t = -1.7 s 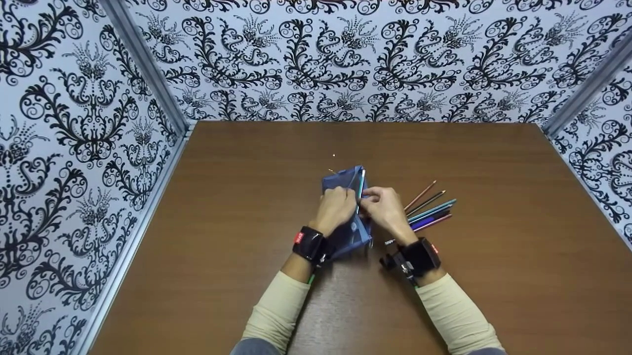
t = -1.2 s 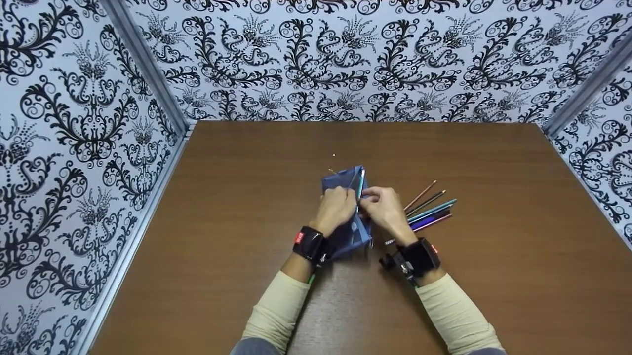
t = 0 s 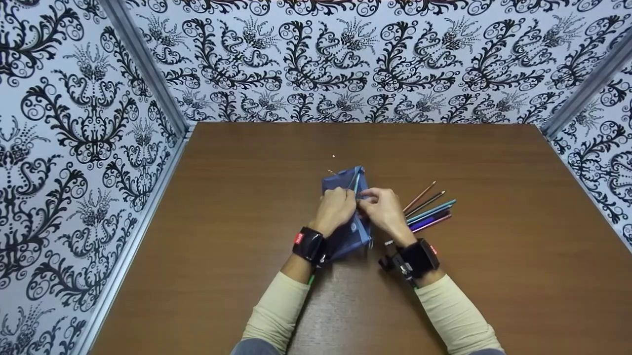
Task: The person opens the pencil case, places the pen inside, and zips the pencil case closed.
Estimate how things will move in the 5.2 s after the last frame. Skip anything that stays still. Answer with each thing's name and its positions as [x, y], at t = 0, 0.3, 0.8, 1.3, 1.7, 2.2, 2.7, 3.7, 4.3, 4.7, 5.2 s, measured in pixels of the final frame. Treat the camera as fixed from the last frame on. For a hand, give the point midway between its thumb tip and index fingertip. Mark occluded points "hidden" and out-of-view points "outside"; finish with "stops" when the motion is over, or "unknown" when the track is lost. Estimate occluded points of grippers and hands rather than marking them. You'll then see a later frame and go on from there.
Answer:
right hand: [363, 201] [363, 201] [362, 201] [363, 201] [365, 202] [371, 203] [389, 203] [409, 215] [415, 222] [417, 232] [418, 235]

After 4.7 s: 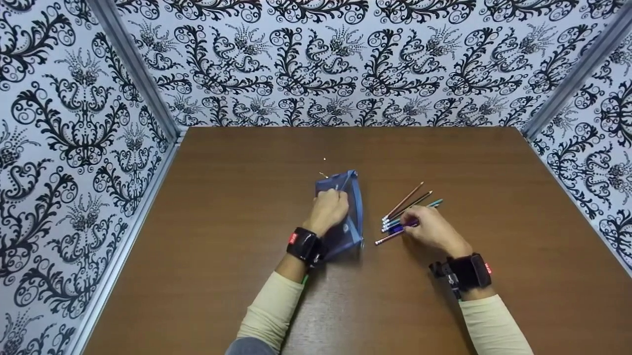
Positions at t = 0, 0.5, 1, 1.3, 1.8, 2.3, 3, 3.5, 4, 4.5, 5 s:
right hand: [407, 230] [408, 233] [408, 234] [408, 235] [410, 235] [409, 242] [410, 244] [411, 241] stops

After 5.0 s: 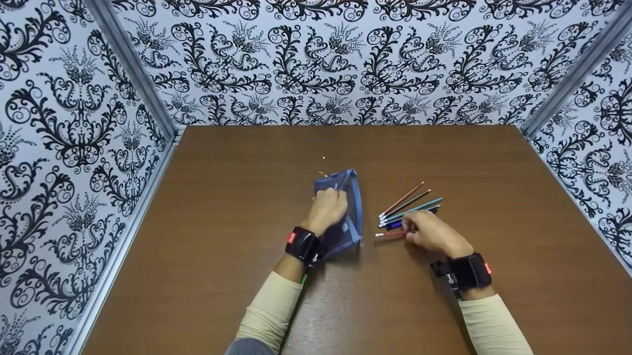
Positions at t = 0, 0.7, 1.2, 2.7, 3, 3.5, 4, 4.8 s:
red pencil with eraser: [409, 232] [409, 223] [408, 215] [404, 197] [404, 196] [403, 195] [404, 192] [404, 188]
right hand: [411, 237] [410, 227] [409, 220] [406, 201] [406, 200] [404, 198] [407, 195] [407, 190]

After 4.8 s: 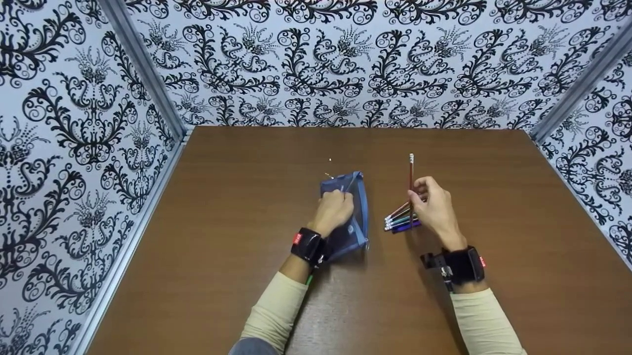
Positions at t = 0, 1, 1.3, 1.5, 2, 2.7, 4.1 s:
red pencil with eraser: [411, 191] [408, 188] [406, 188] [405, 187] [402, 185] [400, 183] [383, 184]
right hand: [414, 193] [411, 189] [410, 188] [408, 187] [405, 185] [403, 184] [385, 185]

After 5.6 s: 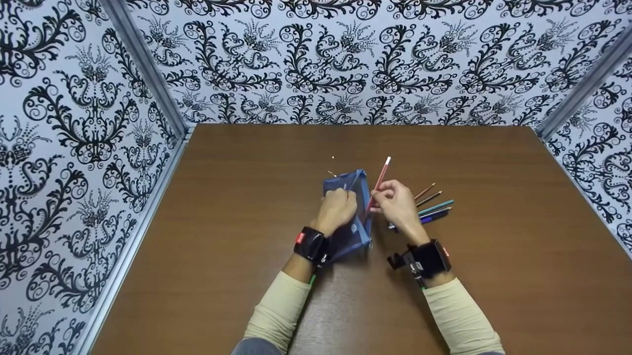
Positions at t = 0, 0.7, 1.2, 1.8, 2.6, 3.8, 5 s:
red pencil with eraser: [375, 191] [372, 195] [368, 197] [360, 212] [358, 213] [358, 211] [352, 212]
right hand: [377, 194] [372, 197] [370, 199] [366, 202] [388, 197] [377, 196] [390, 196]

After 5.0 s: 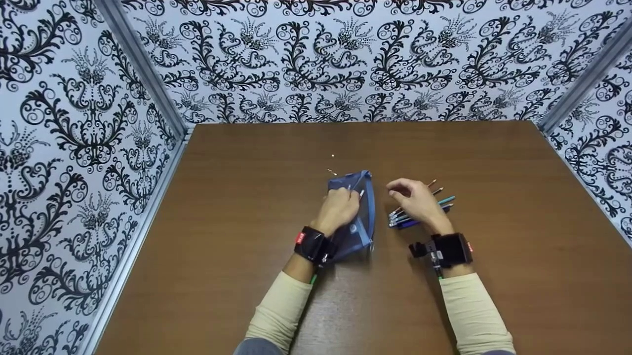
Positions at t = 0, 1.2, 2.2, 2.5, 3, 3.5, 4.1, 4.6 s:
right hand: [391, 193] [406, 207] [405, 211] [405, 213] [404, 215] [403, 210] [407, 196] [406, 193]

